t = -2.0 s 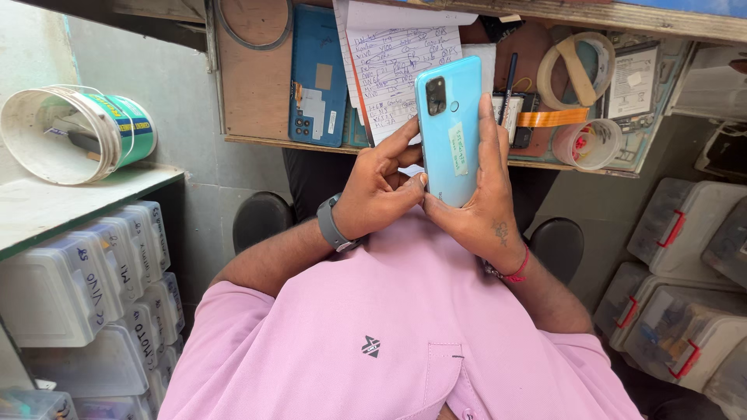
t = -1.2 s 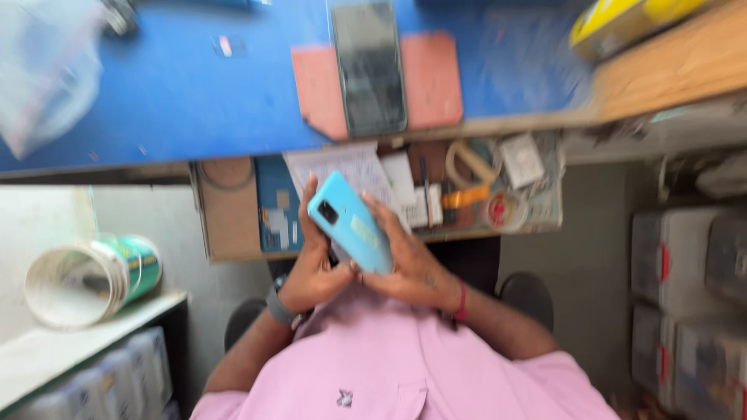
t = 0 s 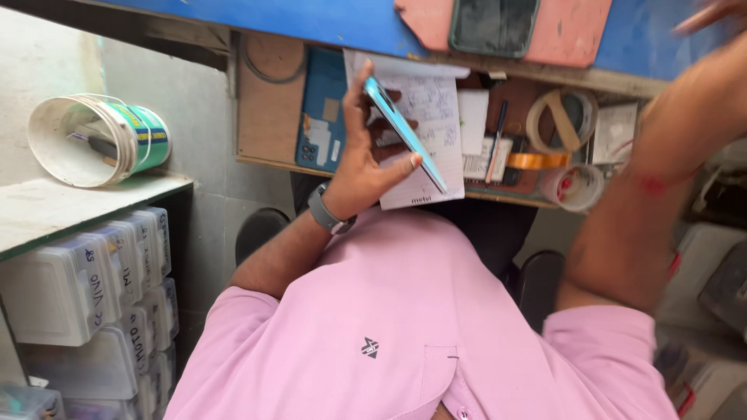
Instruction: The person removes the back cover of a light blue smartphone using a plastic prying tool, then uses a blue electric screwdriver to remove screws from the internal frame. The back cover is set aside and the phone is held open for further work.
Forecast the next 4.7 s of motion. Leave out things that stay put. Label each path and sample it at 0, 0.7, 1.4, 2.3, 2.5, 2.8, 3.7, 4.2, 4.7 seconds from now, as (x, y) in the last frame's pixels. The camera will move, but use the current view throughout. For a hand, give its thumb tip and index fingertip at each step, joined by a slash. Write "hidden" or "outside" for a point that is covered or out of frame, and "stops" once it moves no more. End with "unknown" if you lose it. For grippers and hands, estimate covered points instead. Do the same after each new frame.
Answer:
light blue smartphone: (404, 134) (410, 128) (415, 139) (436, 217) (401, 210) (368, 188) (378, 213) (355, 200) (374, 185)
yellow-handled pry tool: hidden (479, 197) (502, 174) (650, 31) (664, 3) (664, 6) (665, 14) stops
left hand: (421, 159)/(366, 70) (424, 152)/(368, 73) (427, 171)/(383, 76) (426, 197)/(441, 123) (376, 194)/(396, 124) (333, 166)/(356, 113) (338, 182)/(378, 128) (307, 169)/(346, 119) (323, 158)/(355, 103)
right hand: (691, 52)/outside (464, 188)/(487, 179) (487, 168)/(513, 150) (646, 0)/outside (649, 33)/(680, 6) (516, 199)/(522, 188) (498, 199)/(505, 190) (426, 110)/(450, 100) outside

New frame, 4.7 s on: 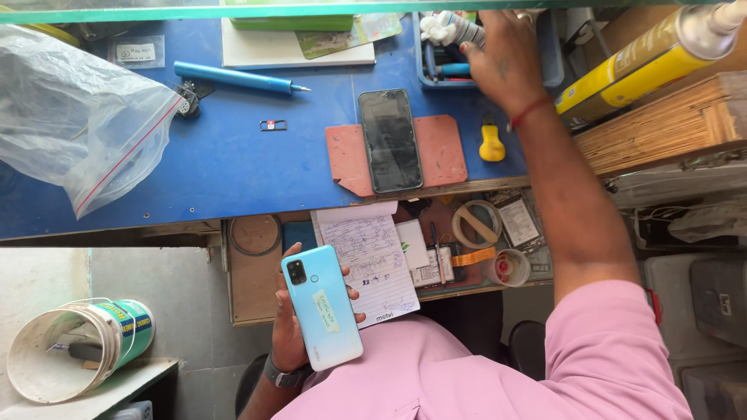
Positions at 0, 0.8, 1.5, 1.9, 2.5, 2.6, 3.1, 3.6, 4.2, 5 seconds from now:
light blue smartphone: (322, 307) (348, 296) (340, 297) (335, 304) (350, 316) (351, 324) (291, 326) (294, 243) (255, 317) (210, 329)
handwritten lined notepad: (368, 264) (368, 264) (368, 264) (368, 264) (368, 264) (368, 264) (368, 264) (355, 259) (355, 259) (327, 293)
left hand: (279, 293)/(300, 247) (309, 279)/(327, 236) (298, 281)/(317, 237) (293, 289)/(314, 244) (311, 299)/(335, 253) (313, 308)/(335, 261) (239, 326)/(259, 269) (259, 223)/(299, 213) (225, 312)/(247, 255) (199, 361)/(213, 272)
right hand: (456, 52)/(465, 28) (460, 56)/(471, 25) (485, 29)/(485, 24) (495, 51)/(501, 49) (488, 302)/(489, 285) (499, 266)/(503, 252) (414, 291)/(420, 278) (388, 306)/(375, 289) (399, 296)/(408, 258) (411, 331)/(396, 318)

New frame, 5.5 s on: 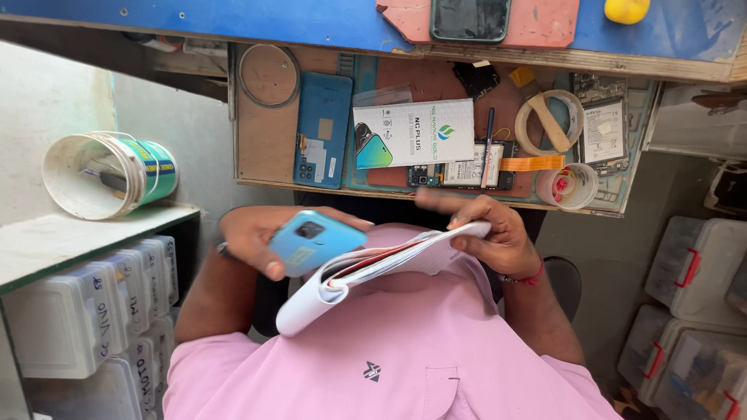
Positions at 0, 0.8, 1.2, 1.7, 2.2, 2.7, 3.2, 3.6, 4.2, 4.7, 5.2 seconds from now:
light blue smartphone: (315, 241) (424, 152) (267, 197) (289, 193) (278, 193) (260, 194) (265, 200) (261, 204) (263, 201) (264, 209) (284, 214)
handwritten lined notepad: (379, 262) outside (666, 13) hidden hidden hidden hidden hidden hidden hidden hidden
white screen protector package: (413, 133) (413, 133) (413, 133) (413, 133) (396, 141) (467, 145) (482, 34) (465, 48) stops
translucent plastic prying card: (383, 97) (383, 97) (383, 97) (383, 97) (383, 97) (383, 97) (383, 97) (360, 123) (375, 125) (382, 120) (392, 124)
left hand: (273, 274)/(354, 228) (393, 113)/(458, 57) (213, 179)/(265, 121) (264, 176)/(299, 136) (256, 178)/(288, 137) (230, 184)/(267, 133) (233, 195)/(270, 137) (231, 199)/(267, 143) (232, 196)/(270, 138) (231, 203)/(268, 146) (231, 197)/(300, 147)
right hand: (461, 242)/(463, 230) outside (717, 2)/outside (632, 49)/outside (423, 173)/(424, 116) (481, 183)/(521, 134) (465, 58)/(520, 4) (386, 140)/(369, 98) (405, 132)/(398, 118) (404, 134)/(408, 131) (423, 145)/(415, 138)

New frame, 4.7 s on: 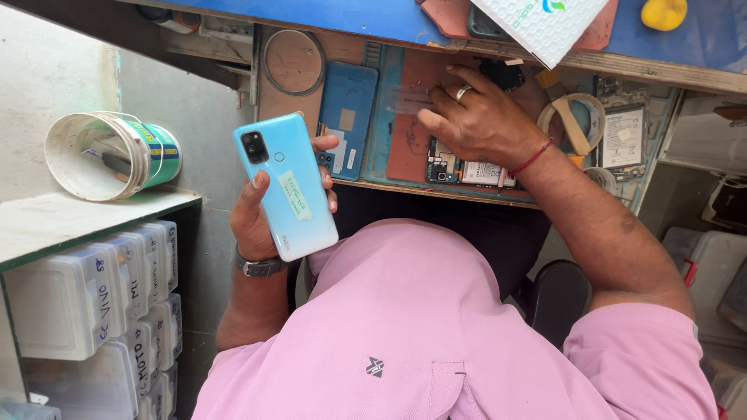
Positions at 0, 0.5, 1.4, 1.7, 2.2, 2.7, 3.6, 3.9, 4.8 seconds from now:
light blue smartphone: (287, 187) (309, 193) (447, 260) (445, 301) (435, 343) (426, 372) outside outside outside
translucent plastic prying card: (413, 100) (425, 108) (619, 262) (597, 293) (537, 351) (480, 380) outside outside outside
left hand: (256, 177)/(294, 120) (258, 171)/(328, 124) (435, 231)/(461, 178) (421, 315)/(468, 234) (384, 345)/(449, 287) (384, 361)/(455, 323) (445, 410)/outside outside outside
right hand: (434, 117)/(438, 114) (456, 129)/(448, 122) (611, 248)/(629, 228) (582, 264)/(610, 236) (539, 303)/(552, 281) (482, 348)/(491, 336) (510, 400)/(524, 399) (503, 413)/(517, 410) outside

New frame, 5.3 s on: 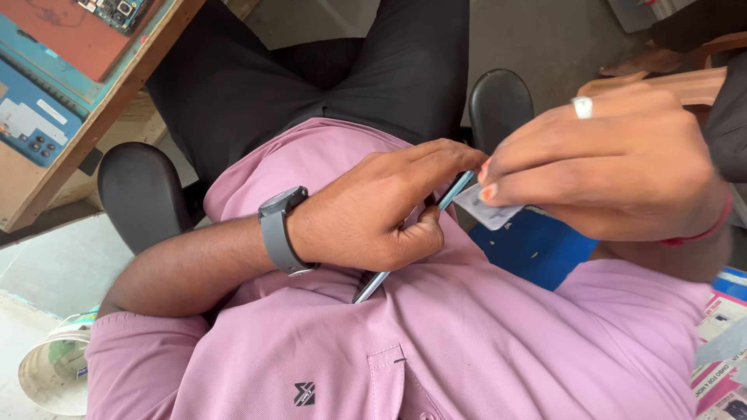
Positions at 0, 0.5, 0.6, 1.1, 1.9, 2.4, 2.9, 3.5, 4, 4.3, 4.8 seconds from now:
light blue smartphone: (416, 236) (394, 242) (391, 244) (390, 255) (413, 245) (423, 225) (332, 211) (326, 222) (332, 225) (332, 227) (342, 239)
translucent plastic prying card: (488, 205) (448, 213) (445, 214) (446, 211) (466, 203) (500, 208) (420, 202) (401, 201) (401, 177) (399, 173) (407, 156)
left hand: (428, 223)/(490, 163) (425, 213)/(477, 159) (425, 209)/(469, 166) (428, 215)/(468, 162) (436, 226)/(470, 186) (396, 242)/(416, 215) (332, 190)/(358, 130) (323, 185)/(352, 124) (332, 192)/(362, 125) (329, 190)/(366, 112) (331, 218)/(367, 99)
right hand: (512, 202)/(505, 186) (488, 189)/(460, 192) (483, 196)/(455, 193) (480, 193)/(458, 196) (480, 204)/(463, 199) (496, 213)/(496, 201) (406, 223)/(399, 212) (380, 217)/(381, 215) (376, 192)/(376, 190) (378, 185)/(379, 186) (377, 174)/(384, 169)

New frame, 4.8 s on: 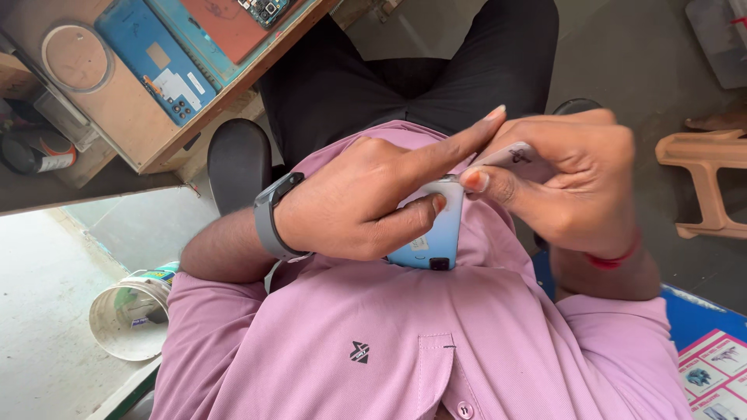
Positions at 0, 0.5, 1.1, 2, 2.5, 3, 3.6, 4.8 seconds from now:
light blue smartphone: (426, 228) (411, 228) (416, 230) (421, 225) (418, 221) (427, 231) (413, 227) (302, 194)
translucent plastic prying card: (504, 162) (514, 170) (474, 170) (449, 169) (499, 159) (491, 183) (476, 177) (386, 124)
left hand: (418, 207)/(480, 105) (400, 166)/(484, 146) (415, 163)/(491, 155) (424, 159)/(478, 167) (405, 149)/(476, 154) (457, 239)/(436, 189) (445, 225)/(413, 179) (244, 146)/(255, 135)
right hand: (473, 174)/(478, 172) (476, 177)/(474, 170) (457, 180)/(454, 176) (445, 176)/(445, 167) (470, 172)/(461, 160) (473, 184)/(468, 170) (461, 179)/(461, 167) (371, 152)/(359, 147)

